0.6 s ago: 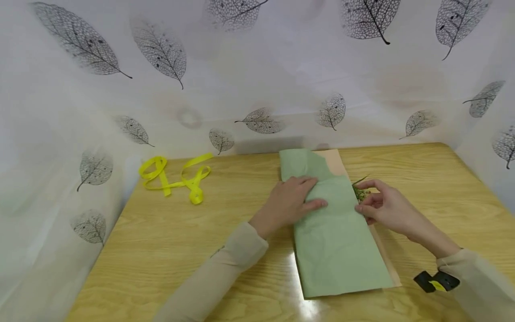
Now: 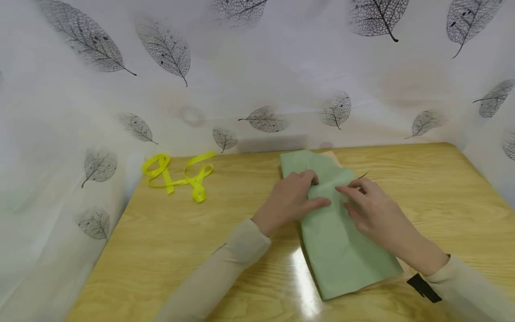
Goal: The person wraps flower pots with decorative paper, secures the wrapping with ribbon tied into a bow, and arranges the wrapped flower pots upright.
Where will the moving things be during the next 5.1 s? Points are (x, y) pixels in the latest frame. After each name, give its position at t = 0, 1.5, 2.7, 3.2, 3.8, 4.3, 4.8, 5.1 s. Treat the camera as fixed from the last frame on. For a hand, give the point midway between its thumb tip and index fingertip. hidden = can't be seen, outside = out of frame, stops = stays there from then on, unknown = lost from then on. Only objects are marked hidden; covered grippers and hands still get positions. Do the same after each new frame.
flower pot in green and peach wrapping paper: (334, 222) (317, 197) stops
left hand: (322, 193) (303, 198) (255, 210) (256, 205) (256, 216) (264, 200) (300, 193) (295, 193)
right hand: (343, 199) (318, 197) (317, 198) (311, 199) (317, 200) stops

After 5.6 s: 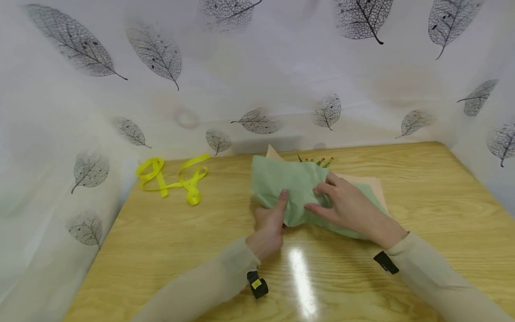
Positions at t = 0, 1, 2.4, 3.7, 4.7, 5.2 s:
flower pot in green and peach wrapping paper: (307, 195) (318, 190) (318, 192) (329, 196) stops
left hand: (281, 195) (314, 203) (315, 209) (315, 199) stops
right hand: (313, 205) (315, 204) (329, 196) (380, 190) (376, 197) (369, 215)

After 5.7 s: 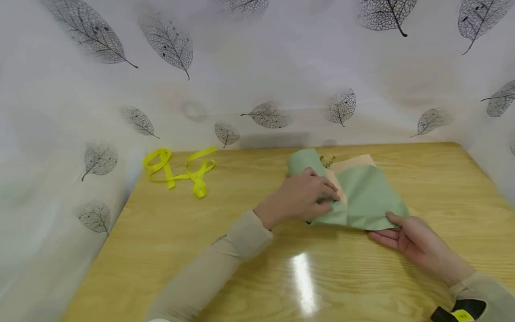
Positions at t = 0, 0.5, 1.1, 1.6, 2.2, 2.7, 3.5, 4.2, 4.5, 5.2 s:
flower pot in green and peach wrapping paper: (340, 191) (344, 190) (338, 186) (325, 187) (322, 184) (319, 183) (313, 184) (310, 188) stops
left hand: (334, 201) (337, 201) (340, 198) (331, 195) (317, 187) (315, 195) (305, 198) (300, 210) (299, 211) (296, 205)
right hand: (381, 212) (359, 210) (359, 205) (341, 198) (329, 202) (323, 202) (319, 204) (321, 203) (322, 201) (316, 200)

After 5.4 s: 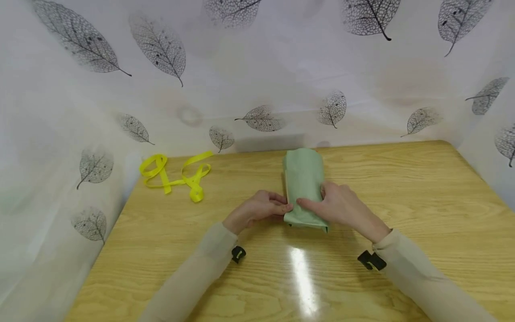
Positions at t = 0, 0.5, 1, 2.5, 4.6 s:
flower pot in green and peach wrapping paper: (305, 189) (303, 191) (303, 191) (303, 199) (304, 200)
yellow ribbon: (179, 182) (179, 182) (179, 182) (197, 190) hidden
left hand: (290, 206) (290, 211) (289, 211) (199, 188) unknown

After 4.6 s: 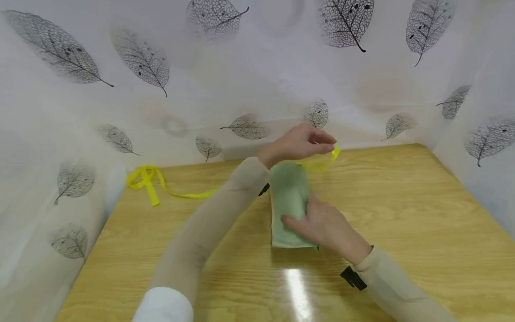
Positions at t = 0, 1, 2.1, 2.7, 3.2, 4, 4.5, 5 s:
yellow ribbon: hidden (241, 190) (241, 190) (241, 190) (242, 190) (281, 177) (308, 168) (308, 168)
right hand: (295, 209) (295, 207) (306, 218) (306, 216) (320, 187) unknown

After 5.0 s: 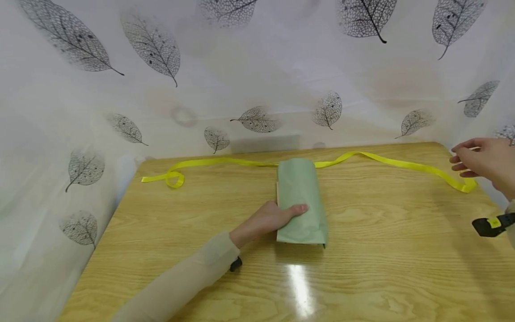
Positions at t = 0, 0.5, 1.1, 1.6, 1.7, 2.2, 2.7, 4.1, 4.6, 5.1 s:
flower pot in green and peach wrapping paper: (300, 201) (300, 202) (298, 201) (299, 201) (298, 201) (297, 201) (297, 202) (302, 184) (295, 186) (297, 186)
yellow ribbon: (319, 165) (319, 165) (319, 165) (319, 165) (319, 165) (319, 165) (320, 167) (273, 204) (326, 176) (326, 176)
left hand: (300, 213) (300, 212) (298, 213) (291, 216) (290, 216) (271, 180) (275, 178) (271, 186) (291, 200) (291, 200)
right hand: (451, 151) (330, 201) (305, 206) (303, 206) (303, 206) (298, 207) (304, 205) (312, 186) (300, 191) (302, 199)

